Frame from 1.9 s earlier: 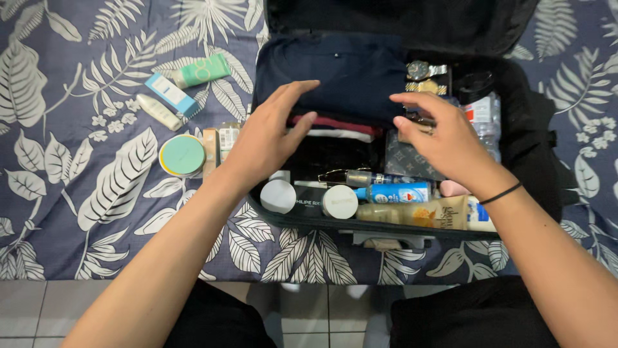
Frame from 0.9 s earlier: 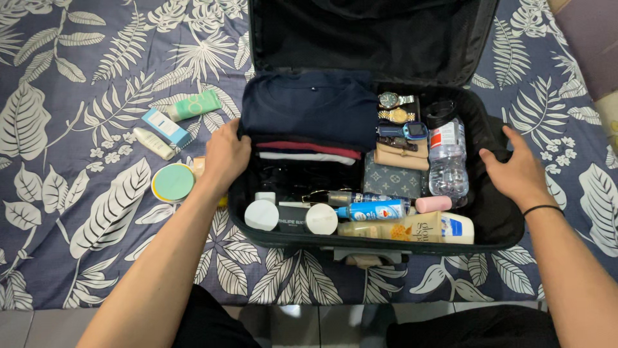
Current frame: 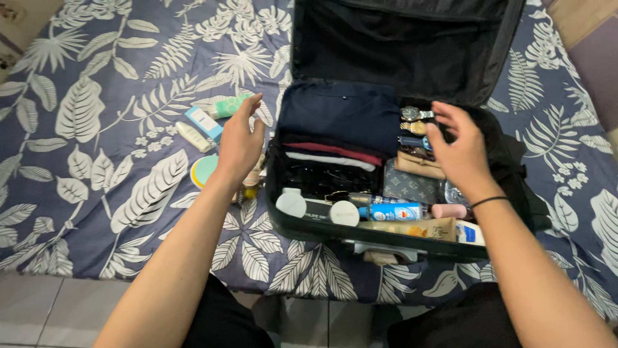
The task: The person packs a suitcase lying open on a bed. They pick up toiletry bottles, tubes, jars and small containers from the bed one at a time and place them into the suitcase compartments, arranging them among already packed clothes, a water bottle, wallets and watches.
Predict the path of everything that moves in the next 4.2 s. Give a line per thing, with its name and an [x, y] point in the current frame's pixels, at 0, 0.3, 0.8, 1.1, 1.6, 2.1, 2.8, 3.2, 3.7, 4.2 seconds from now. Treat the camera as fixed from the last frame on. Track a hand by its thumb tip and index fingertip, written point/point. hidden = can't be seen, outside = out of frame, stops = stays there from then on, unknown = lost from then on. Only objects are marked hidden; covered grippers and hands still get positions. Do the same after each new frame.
round green compact: [206, 170] [206, 170] [206, 170] [206, 170] [210, 170] [209, 171] [216, 156] [234, 133] [288, 119] [343, 123]
left hand: [259, 120]/[258, 95] [235, 127]/[232, 102] [199, 139]/[193, 117] [206, 151]/[195, 131] [218, 187]/[208, 154] [218, 188]/[205, 156] [218, 158]/[210, 141] [235, 134]/[225, 113] [279, 110]/[283, 93] [330, 115]/[339, 94]
right hand: [427, 128]/[436, 105] [367, 123]/[369, 101] [279, 127]/[276, 109] [249, 134]/[245, 117] [240, 138]/[236, 123] [240, 138]/[235, 123] [242, 139]/[238, 123] [254, 142]/[250, 112] [302, 121]/[300, 111] [335, 129]/[340, 111]

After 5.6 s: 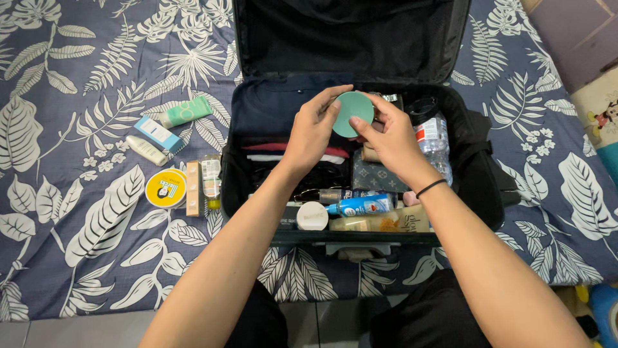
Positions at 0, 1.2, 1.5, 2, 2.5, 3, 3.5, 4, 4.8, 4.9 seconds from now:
round green compact: [352, 114] [352, 56] [348, 27] outside outside [290, 26] [289, 48] [304, 58] stops
left hand: [340, 101]/[352, 87] [309, 61]/[312, 38] [300, 39]/[301, 17] [300, 52]/[296, 24] [297, 54]/[287, 24] [293, 54]/[279, 22] [288, 55]/[272, 21] [289, 55]/[275, 22] [291, 55]/[284, 22] [289, 59]/[283, 25]
right hand: [352, 120]/[353, 97] [361, 62]/[358, 57] [354, 33]/[353, 32] [326, 0]/outside outside [297, 19]/[296, 19] [286, 16]/[289, 31] [290, 18]/[292, 10] [330, 44]/[327, 36] [332, 45]/[330, 37]

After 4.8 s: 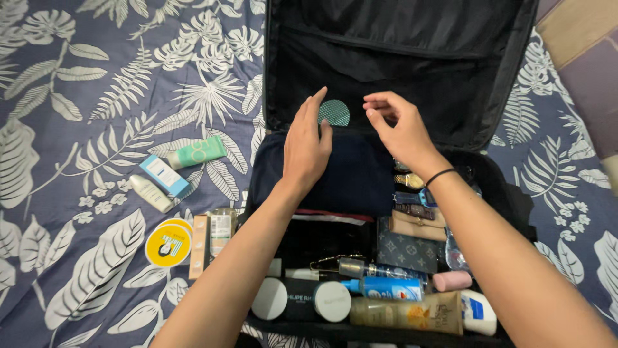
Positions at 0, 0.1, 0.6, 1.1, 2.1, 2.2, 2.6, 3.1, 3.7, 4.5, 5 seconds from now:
clear bottle with yellow cap: [221, 232] [221, 232] [221, 232] [221, 232] [221, 232] [221, 232] [221, 232] [224, 236] [236, 209] [237, 194] [242, 184]
white jar with yellow lid: [168, 245] [168, 245] [168, 245] [168, 245] [168, 245] [168, 245] [177, 232] [175, 228] [158, 225] stops
slim beige box: [199, 246] [199, 246] [199, 246] [199, 246] [199, 246] [199, 246] [206, 235] [203, 233] [212, 216] [197, 198] [202, 188]
left hand: [325, 122]/[322, 88] [323, 128]/[321, 93] [325, 168]/[321, 130] [300, 197]/[296, 161] [213, 269]/[160, 208] [215, 259]/[155, 207] [222, 235]/[161, 203] [223, 223]/[179, 187] [233, 249]/[236, 247] [228, 217]/[226, 198] [233, 233]/[243, 191]
right hand: [368, 112]/[365, 102] [372, 115]/[368, 105] [383, 152]/[379, 139] [363, 184]/[363, 167] [326, 194]/[324, 172] [327, 194]/[325, 172] [322, 196]/[321, 173] [330, 196]/[327, 173] [330, 208]/[325, 188] [324, 203]/[318, 187] [319, 202]/[311, 184]

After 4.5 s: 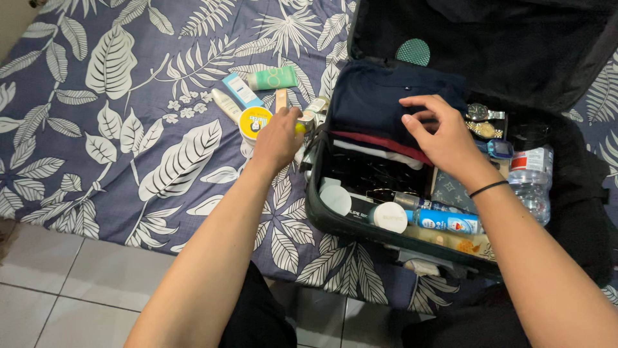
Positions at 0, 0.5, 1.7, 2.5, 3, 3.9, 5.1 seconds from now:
clear bottle with yellow cap: [310, 116] [312, 111] [311, 103] [313, 99] [312, 97] [384, 47] [491, 113]
slim beige box: [281, 106] [282, 103] [260, 91] stops
left hand: [299, 135]/[299, 117] [295, 155]/[313, 116] [307, 152]/[308, 136] [306, 124]/[297, 100] [307, 114]/[297, 93] [379, 77]/[359, 52] [474, 98]/[485, 84]
right hand: [405, 120]/[400, 105] [399, 119]/[394, 102] [400, 118]/[395, 103] [400, 117]/[394, 101] [400, 116]/[395, 100] [422, 118]/[424, 88] [516, 110]/[504, 100]

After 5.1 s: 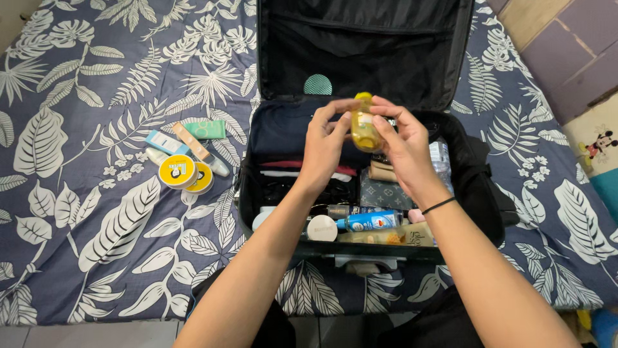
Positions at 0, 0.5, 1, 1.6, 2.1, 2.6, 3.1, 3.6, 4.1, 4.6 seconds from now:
clear bottle with yellow cap: [364, 124] [367, 120] [376, 110] [379, 105] [399, 82] [391, 40] [367, 30] [358, 46] [357, 54] [354, 81]
left hand: [349, 115]/[356, 102] [358, 118]/[361, 98] [368, 117]/[370, 105] [365, 112]/[369, 96] [361, 85]/[363, 66] [350, 91]/[349, 69] [349, 98]/[346, 79] [348, 97]/[343, 70] [348, 97]/[344, 69] [333, 76]/[330, 65]
right hand: [379, 118]/[372, 111] [375, 125]/[379, 107] [383, 119]/[384, 104] [379, 118]/[378, 107] [396, 88]/[399, 79] [379, 50]/[382, 45] [358, 41]/[363, 31] [354, 59]/[361, 55] [361, 63]/[363, 59] [349, 60]/[353, 62]

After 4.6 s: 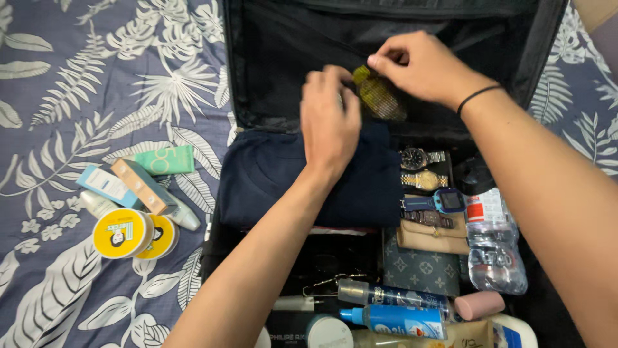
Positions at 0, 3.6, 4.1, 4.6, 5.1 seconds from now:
black suitcase: [391, 227] [397, 214] [387, 250] [391, 226] [391, 226]
left hand: [348, 91]/[343, 73] [255, 133]/[241, 120] [230, 103]/[196, 55] [233, 77]/[224, 49] [238, 72]/[228, 44]

